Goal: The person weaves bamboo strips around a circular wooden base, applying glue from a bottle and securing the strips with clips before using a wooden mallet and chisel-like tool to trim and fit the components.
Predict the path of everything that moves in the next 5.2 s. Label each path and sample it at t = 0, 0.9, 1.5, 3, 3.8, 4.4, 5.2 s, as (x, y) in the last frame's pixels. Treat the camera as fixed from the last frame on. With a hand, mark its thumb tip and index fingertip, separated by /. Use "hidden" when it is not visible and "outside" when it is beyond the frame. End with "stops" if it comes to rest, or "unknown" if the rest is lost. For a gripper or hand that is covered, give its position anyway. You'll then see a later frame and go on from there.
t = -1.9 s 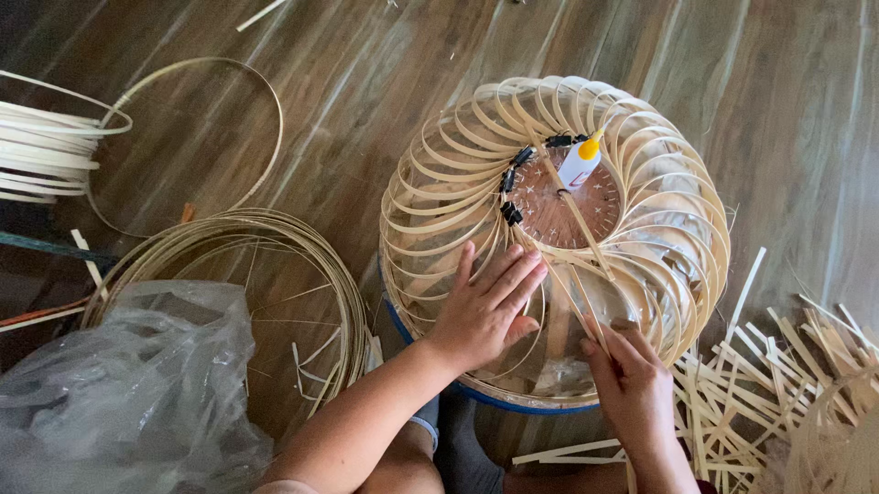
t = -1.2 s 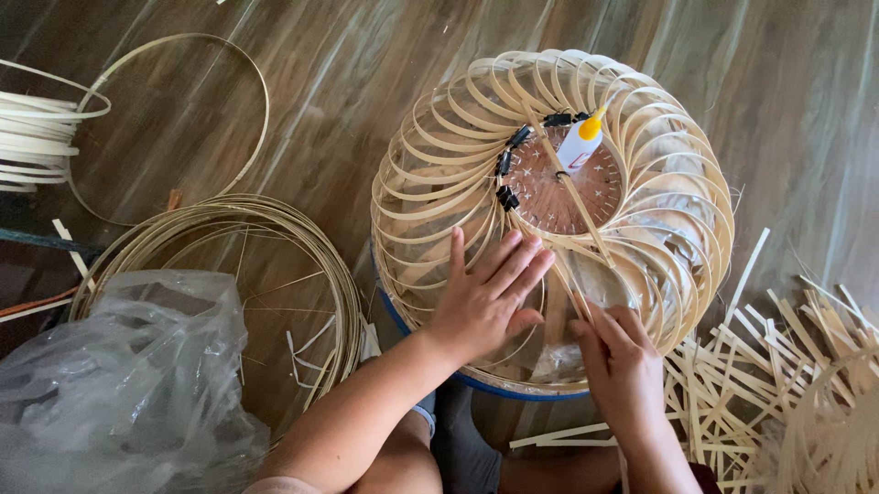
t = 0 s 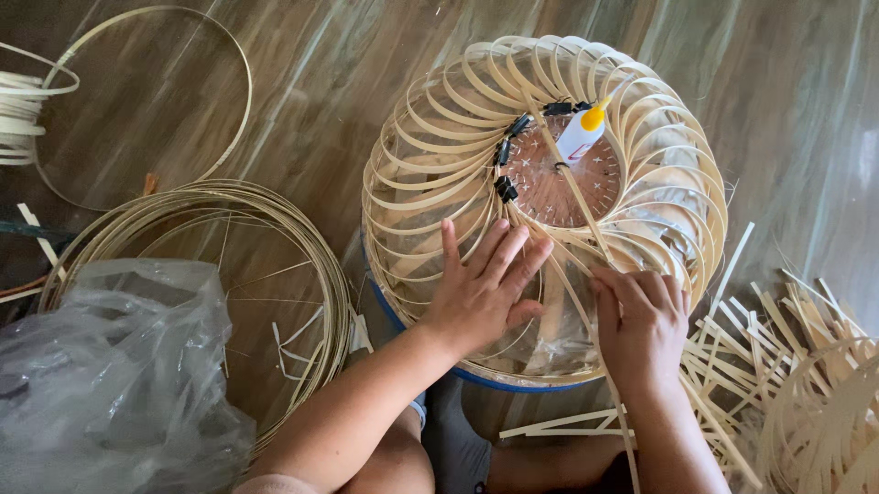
flat bamboo strip: (673, 365) (665, 373) (645, 335) (645, 335) (605, 293) (603, 304) (597, 291)
flat bamboo strip: hidden hidden hidden (648, 303) (617, 297) (611, 302) (606, 290)
right hand: (599, 283)/(599, 271) (591, 275)/(592, 261) (814, 383)/(803, 382) (656, 305)/(651, 293) (625, 318)/(632, 310) (614, 326)/(622, 315) (610, 306)/(614, 293)

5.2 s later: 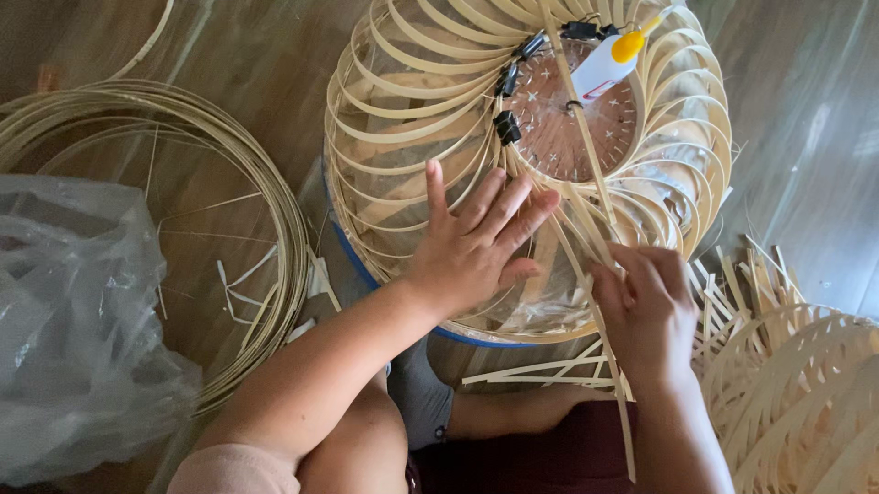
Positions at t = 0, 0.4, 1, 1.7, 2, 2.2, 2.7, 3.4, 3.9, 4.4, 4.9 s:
white glue bottle with yellow cap: (606, 66) (606, 66) (606, 66) (606, 66) (606, 66) (606, 66) (606, 66) (606, 66) (606, 66) (606, 66) (688, 90)
flat bamboo strip: (593, 254) (589, 247) (622, 277) (589, 242) (586, 240) (584, 240) (583, 265) stops
flat bamboo strip: (606, 254) (601, 249) (641, 244) (611, 237) (608, 236) (609, 236) (621, 229) (617, 233) (599, 233) (629, 280) (629, 280)
right hand: (606, 271)/(614, 258) (605, 263)/(606, 251) (652, 258)/(656, 245) (605, 266)/(608, 251) (599, 258)/(603, 247) (595, 254)/(604, 243) (638, 252)/(630, 240) (609, 236)/(639, 237) (603, 230)/(638, 231) (630, 129)/(710, 69) (675, 78)/(714, 53)

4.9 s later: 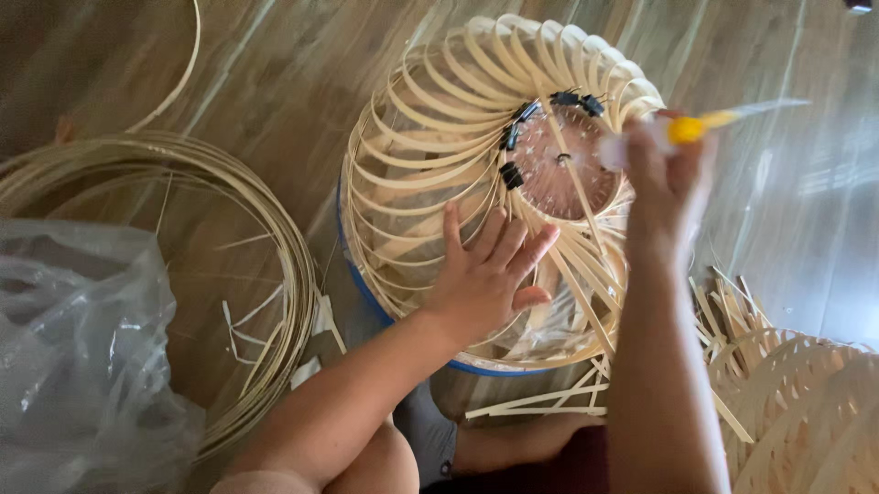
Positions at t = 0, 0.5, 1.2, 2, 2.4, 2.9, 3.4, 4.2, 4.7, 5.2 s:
white glue bottle with yellow cap: (648, 141) (640, 260) (604, 242) (617, 244) (613, 243) (624, 248) (625, 246) (615, 160) (612, 167) (612, 167)
right hand: (637, 132)/(665, 113) (622, 270)/(652, 242) (582, 238)/(618, 224) (596, 241)/(629, 225) (589, 241)/(626, 226) (598, 244)/(638, 228) (600, 241)/(637, 228) (598, 161)/(635, 146) (674, 157)/(680, 143) (593, 128)/(603, 108)

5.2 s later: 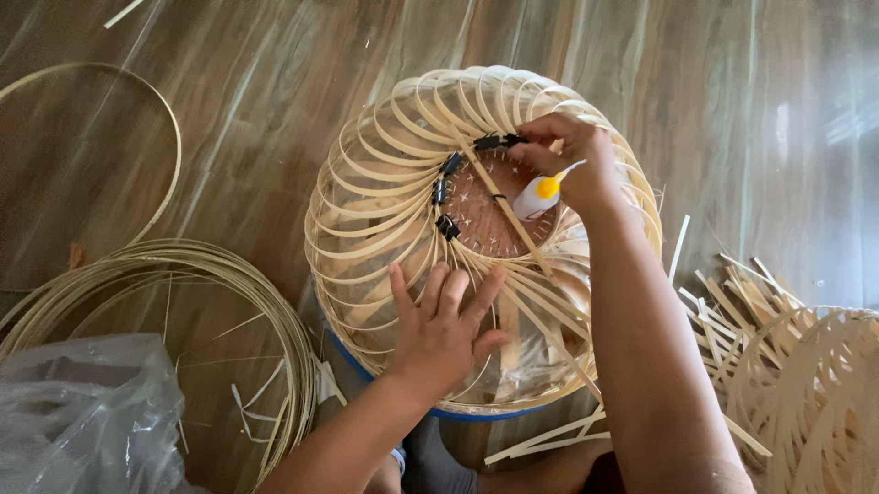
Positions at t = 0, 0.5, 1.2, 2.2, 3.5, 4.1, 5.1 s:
black binder clip: (515, 140) (632, 132) (486, 247) (490, 226) stops
left hand: (510, 335)/(499, 272) (506, 329)/(493, 264) (508, 335)/(494, 270) (494, 327)/(493, 269) (412, 340)/(408, 300) (428, 352)/(428, 317) (430, 348)/(432, 326)
right hand: (520, 155)/(525, 133) (641, 132)/(641, 133) (483, 256)/(492, 245) (482, 374)/(492, 360) (486, 384)/(489, 372) (469, 435)/(467, 427) outside

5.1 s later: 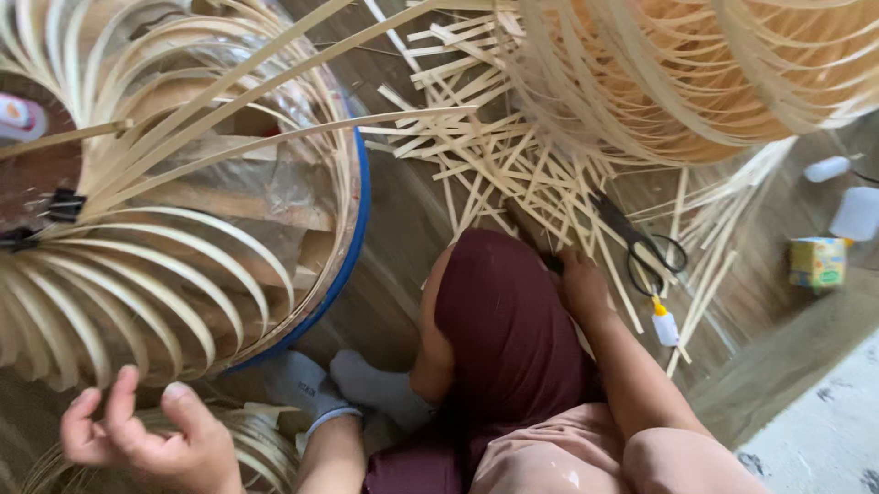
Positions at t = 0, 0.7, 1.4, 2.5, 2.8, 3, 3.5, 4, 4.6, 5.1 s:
wooden-handled chisel knife: (536, 240) (579, 212) (336, 352) (125, 438) (109, 448) (107, 447) (81, 457) (208, 445) (370, 259) (360, 303)
flat bamboo strip: (282, 137) (282, 137) (282, 137) (244, 157) (250, 157) (238, 207) (176, 236) (188, 236) (68, 319) (68, 319)
left hand: (166, 386)/(131, 377) (147, 410)/(87, 405) (119, 425)/(52, 430) (163, 427)/(137, 420) (144, 423)/(117, 423) (142, 419)/(109, 420) (113, 426)/(92, 424) (239, 430)/(191, 422) (225, 381)/(210, 350) (298, 361)/(271, 324)
right hand: (548, 271)/(558, 253) (529, 234)/(531, 221) (286, 360)/(271, 362) (345, 192)/(325, 145) (393, 218)/(392, 204) (358, 300)/(351, 285) (305, 290)/(310, 278) (313, 284)/(316, 271) (329, 274)/(321, 260) (316, 325)/(311, 293)

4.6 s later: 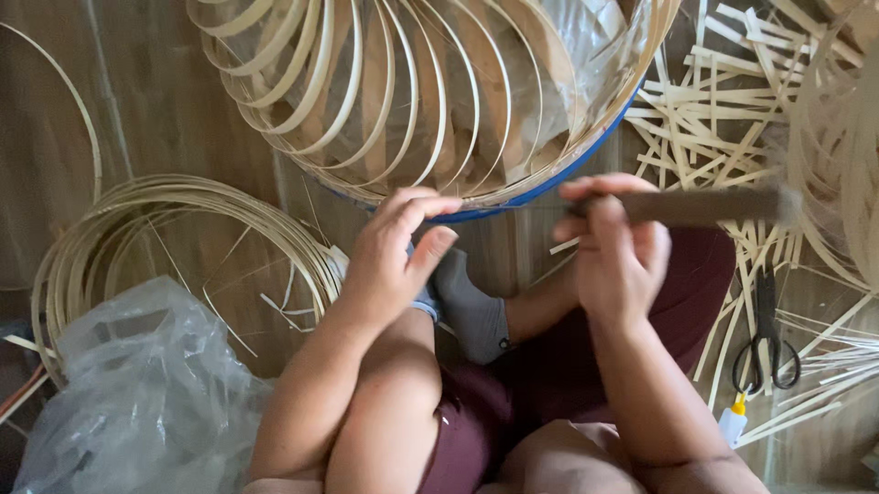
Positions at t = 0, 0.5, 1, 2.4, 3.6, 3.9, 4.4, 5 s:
wooden-handled chisel knife: (659, 207) (628, 240) (604, 227) (484, 303) (450, 281) (449, 280) (477, 275) (459, 280)
left hand: (462, 231)/(455, 194) (461, 248)/(465, 202) (454, 250)/(463, 201) (490, 311)/(519, 277) (487, 295)/(480, 260) (490, 292)/(479, 256) (504, 286)/(504, 243) (494, 290)/(489, 250)
right hand: (603, 196)/(597, 178) (562, 234)/(581, 203) (529, 225)/(546, 194) (550, 282)/(535, 199) (538, 190)/(545, 178) (526, 190)/(537, 183) (534, 184)/(539, 170) (535, 179)/(534, 176)

